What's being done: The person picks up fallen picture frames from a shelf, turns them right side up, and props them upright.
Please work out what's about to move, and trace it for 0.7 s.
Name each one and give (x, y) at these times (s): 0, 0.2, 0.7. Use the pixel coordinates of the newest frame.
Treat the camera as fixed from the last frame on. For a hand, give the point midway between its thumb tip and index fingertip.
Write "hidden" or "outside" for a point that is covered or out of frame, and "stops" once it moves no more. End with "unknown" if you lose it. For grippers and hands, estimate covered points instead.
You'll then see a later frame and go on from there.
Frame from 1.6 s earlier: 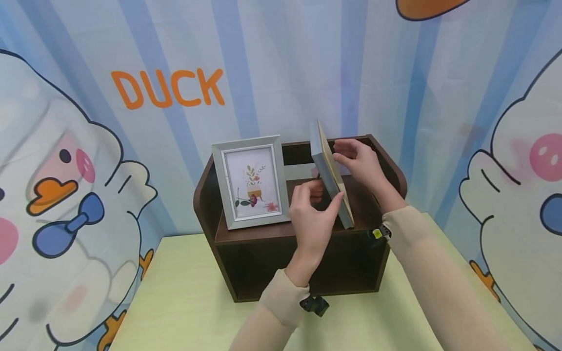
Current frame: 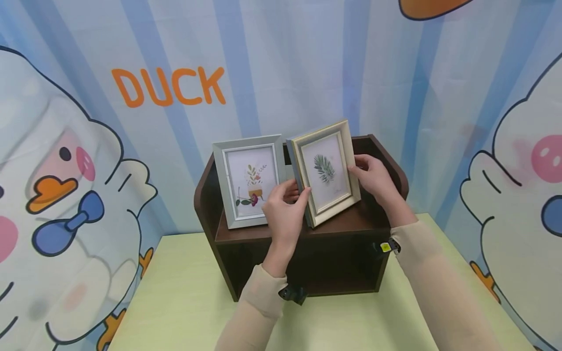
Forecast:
right hand: (344, 162) (349, 164) (355, 174)

